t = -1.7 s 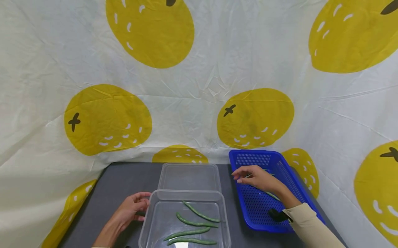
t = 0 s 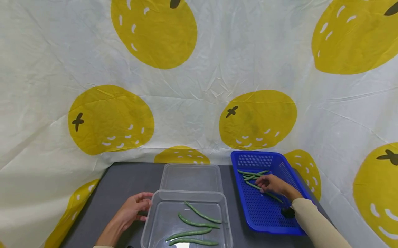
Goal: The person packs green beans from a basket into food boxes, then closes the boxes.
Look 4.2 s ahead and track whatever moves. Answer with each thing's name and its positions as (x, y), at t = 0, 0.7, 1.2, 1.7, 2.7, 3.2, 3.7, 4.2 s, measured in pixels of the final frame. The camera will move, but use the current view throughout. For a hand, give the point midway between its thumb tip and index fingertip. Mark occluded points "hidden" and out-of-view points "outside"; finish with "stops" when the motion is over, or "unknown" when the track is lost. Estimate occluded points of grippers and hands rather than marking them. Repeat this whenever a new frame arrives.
green bean: (264, 191) (264, 190) (262, 184) (259, 181) (234, 186) (219, 194) (206, 203) (198, 230)
right hand: (264, 189) (265, 190) (263, 184) (260, 181) (235, 187) (221, 195) (208, 206) (210, 202)

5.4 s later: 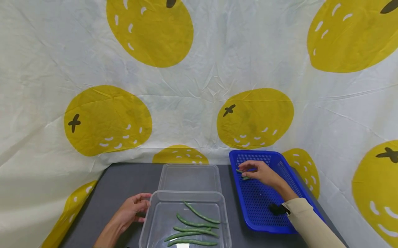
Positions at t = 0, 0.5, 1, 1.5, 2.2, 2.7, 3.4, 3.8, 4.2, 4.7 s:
green bean: (253, 171) (253, 171) (253, 171) (257, 179) (256, 173) (251, 171) (238, 175) (228, 182) (218, 190) (205, 200)
right hand: (245, 172) (252, 169) (257, 173) (261, 180) (261, 175) (256, 172) (243, 177) (232, 185) (222, 192) (209, 203)

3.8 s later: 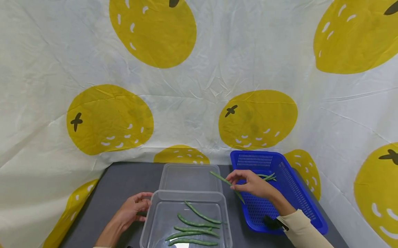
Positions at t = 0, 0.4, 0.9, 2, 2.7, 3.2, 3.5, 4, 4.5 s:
green bean: (230, 184) (220, 192) (207, 201) (194, 225) stops
right hand: (233, 186) (223, 193) (211, 205) (238, 180) (249, 177) (256, 179) (262, 181) (265, 186) (263, 187)

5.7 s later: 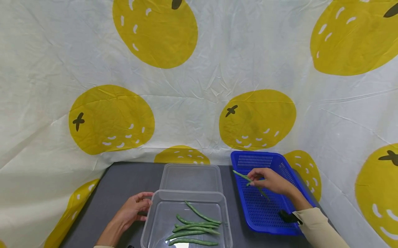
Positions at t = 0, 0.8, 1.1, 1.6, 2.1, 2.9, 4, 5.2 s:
green bean: (252, 182) (241, 187) (235, 189) (224, 194) (209, 203) (198, 217) stops
green bean: (259, 179) (259, 179) (259, 179) (259, 179) (259, 179) (259, 179) (259, 179) (264, 188)
right hand: (254, 183) (242, 188) (236, 191) (224, 196) (211, 205) (227, 190) (251, 179) (266, 187)

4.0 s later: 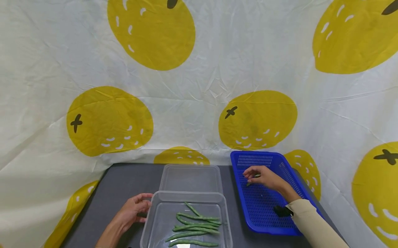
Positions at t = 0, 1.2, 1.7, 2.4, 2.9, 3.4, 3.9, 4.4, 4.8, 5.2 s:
green bean: (250, 184) (263, 189) (260, 187) (255, 182) (249, 186) (239, 190) (225, 194) (212, 201) (202, 207) (194, 221)
right hand: (251, 179) (266, 187) (262, 186) (259, 182) (252, 186) (242, 191) (229, 196) (215, 204) (204, 212) (207, 206)

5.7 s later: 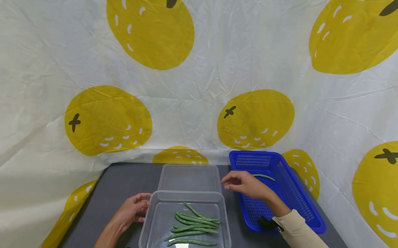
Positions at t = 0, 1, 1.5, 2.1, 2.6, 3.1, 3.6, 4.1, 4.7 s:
green bean: (259, 175) (259, 175) (259, 175) (259, 175) (261, 183) (261, 187) (259, 189) (256, 187) (249, 186)
right hand: (228, 186) (252, 175) (258, 176) (261, 179) (262, 182) (263, 187) (261, 188) (259, 185) (255, 183)

